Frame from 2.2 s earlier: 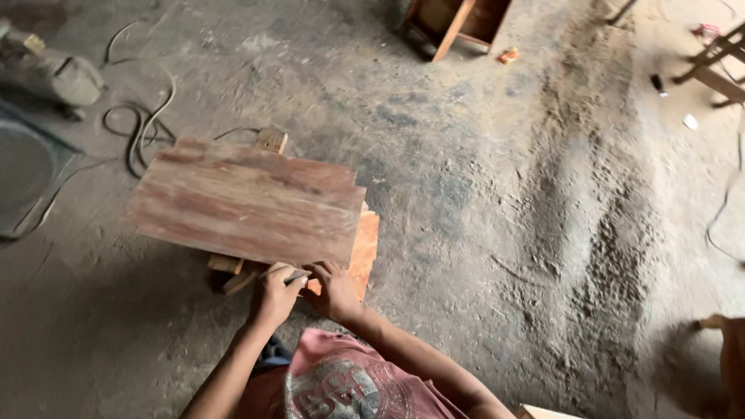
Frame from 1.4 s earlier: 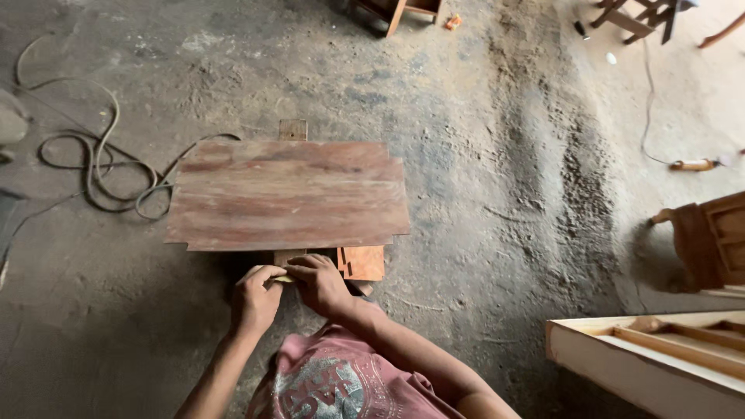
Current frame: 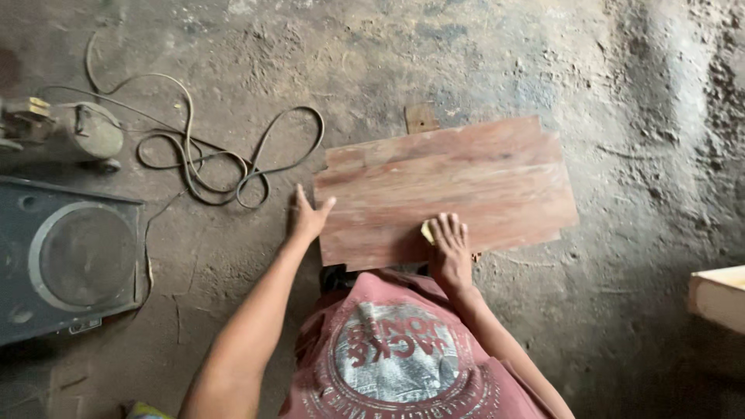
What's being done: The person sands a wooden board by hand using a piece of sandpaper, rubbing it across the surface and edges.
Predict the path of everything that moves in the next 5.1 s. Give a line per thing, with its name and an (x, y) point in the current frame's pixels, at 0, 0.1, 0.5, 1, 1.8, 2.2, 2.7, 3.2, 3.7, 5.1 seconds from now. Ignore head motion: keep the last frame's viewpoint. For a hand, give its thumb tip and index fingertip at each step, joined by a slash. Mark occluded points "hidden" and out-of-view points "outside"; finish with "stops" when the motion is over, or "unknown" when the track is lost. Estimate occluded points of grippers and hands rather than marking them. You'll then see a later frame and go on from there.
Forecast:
notched reddish wooden board: (442, 192) (439, 192) (441, 175) (439, 160) (438, 166) (434, 169) (426, 171) (436, 171) (445, 158) (439, 163)
folded yellow sandpaper: (432, 230) (418, 236) (476, 175) (423, 155) (411, 136) (400, 139) (370, 163) (431, 130) (446, 106) (384, 138)
left hand: (332, 200)/(296, 185) (342, 200)/(309, 193) (361, 176)/(324, 155) (352, 138)/(341, 134) (345, 145)/(336, 146) (344, 145)/(334, 149) (340, 145)/(330, 140) (344, 146)/(334, 152) (348, 147)/(331, 153) (348, 154)/(331, 146)
right hand: (436, 242)/(438, 218) (423, 246)/(422, 223) (470, 186)/(471, 171) (411, 178)/(405, 156) (421, 156)/(419, 126) (425, 151)/(411, 125) (389, 172)/(376, 152) (433, 149)/(428, 125) (438, 130)/(439, 109) (402, 141)/(404, 120)

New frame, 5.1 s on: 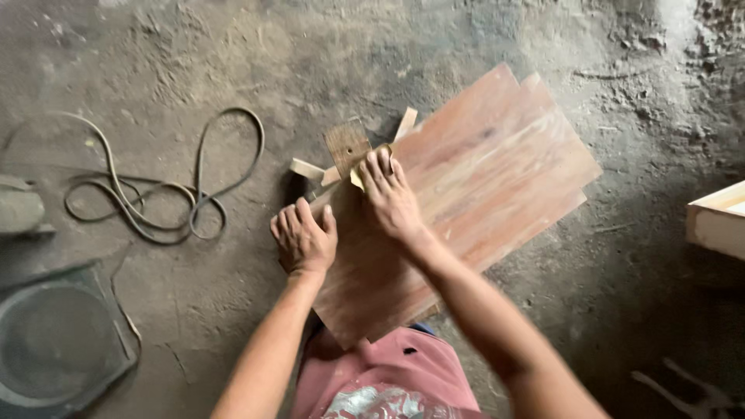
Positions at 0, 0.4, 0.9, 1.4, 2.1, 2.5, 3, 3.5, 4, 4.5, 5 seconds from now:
folded yellow sandpaper: (365, 172) (389, 158) (431, 123) (379, 157) (449, 105) (445, 106) (450, 86) (350, 186) (407, 133) (452, 87) (466, 118)
left hand: (329, 206)/(305, 202) (332, 208)/(307, 201) (330, 211)/(306, 206) (329, 207)/(306, 204) (327, 206)/(303, 199) (328, 206)/(304, 200) (326, 203)/(301, 196) (324, 206)/(299, 198) (323, 206)/(298, 201) (320, 202)/(297, 198) (313, 202)/(297, 196)
right hand: (388, 168)/(383, 144) (430, 155)/(416, 128) (429, 146)/(427, 115) (394, 167)/(388, 147) (405, 171)/(394, 148) (426, 127)/(427, 103) (460, 98)/(466, 76) (395, 180)/(385, 150) (414, 146)/(406, 122) (435, 124)/(432, 96) (410, 172)/(406, 137)

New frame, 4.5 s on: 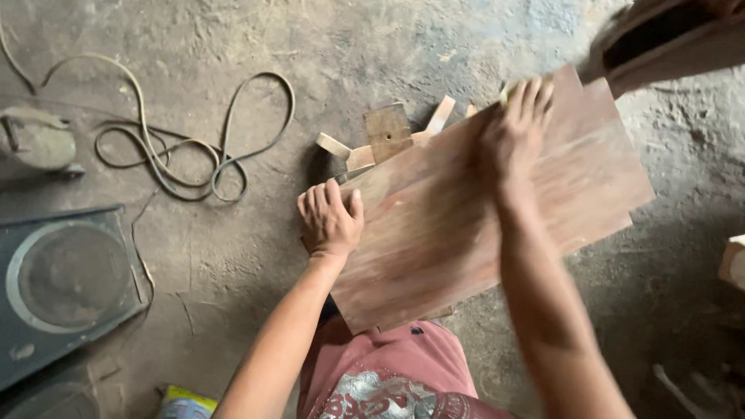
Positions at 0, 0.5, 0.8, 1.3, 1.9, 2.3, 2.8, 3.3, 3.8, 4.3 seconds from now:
notched reddish wooden board: (484, 200) (473, 210) (474, 210) (439, 172) (426, 159) (386, 178) (398, 180) (387, 170) (342, 183) (348, 174)
folded yellow sandpaper: (510, 94) (519, 129) (394, 201) (427, 223) (452, 218) (497, 206) (504, 212) (491, 203) (442, 198) (374, 178)
left hand: (358, 192)/(335, 184) (351, 190)/(336, 182) (350, 184)/(334, 167) (383, 256)/(350, 227) (400, 260)/(348, 236) (400, 265)/(332, 258) (426, 235)/(410, 215) (420, 218)/(399, 199) (358, 215)/(329, 213) (360, 217)/(324, 213)
right hand: (484, 130)/(487, 100) (449, 174)/(453, 138) (397, 233)/(383, 204) (426, 244)/(416, 222) (466, 245)/(449, 232) (518, 233)/(496, 222) (538, 229)/(507, 226) (512, 229)/(491, 222) (449, 208)/(424, 206) (396, 200)/(378, 194)

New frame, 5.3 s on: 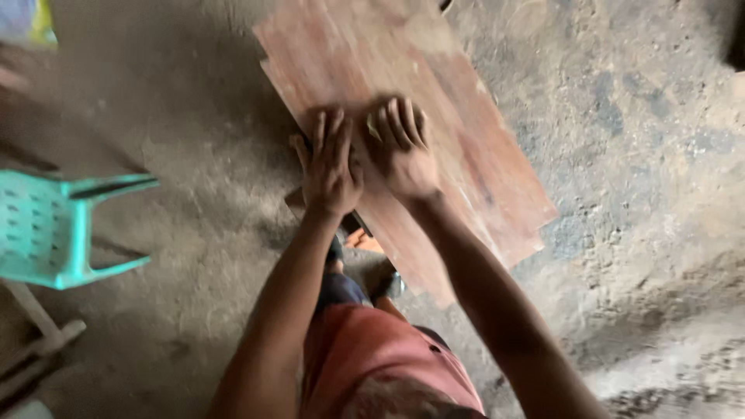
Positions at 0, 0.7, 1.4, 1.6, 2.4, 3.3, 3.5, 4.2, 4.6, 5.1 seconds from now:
notched reddish wooden board: (402, 128) (403, 123) (403, 137) (402, 131) (396, 134) (401, 115) (407, 139) (412, 138) (414, 130) (417, 139)
folded yellow sandpaper: (384, 122) (423, 116) (445, 140) (457, 110) (487, 88) (504, 81) (476, 74) (403, 47) (331, 0) (366, 5)
right hand: (384, 138)/(383, 109) (409, 121)/(405, 93) (447, 134)/(445, 107) (458, 116)/(458, 89) (479, 104)/(474, 81) (482, 108)/(477, 84) (464, 94)/(463, 66) (385, 45)/(382, 14) (359, 27)/outside (353, 47)/(342, 11)

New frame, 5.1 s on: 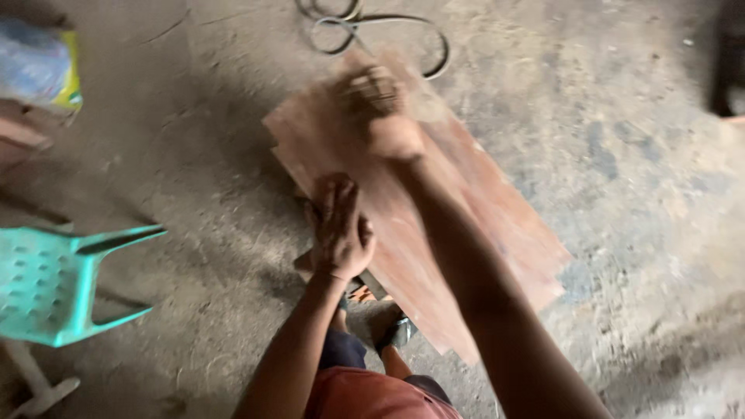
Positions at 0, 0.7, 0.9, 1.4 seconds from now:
notched reddish wooden board: (417, 200) (385, 215) (374, 234) (416, 248)
folded yellow sandpaper: (363, 88) (429, 367) (482, 413) outside
left hand: (366, 222)/(353, 185) (359, 240)/(348, 211) (406, 317)/(407, 293) (386, 314)/(385, 285)
right hand: (354, 123)/(343, 95) (423, 394)/(413, 371) outside/(476, 409) outside

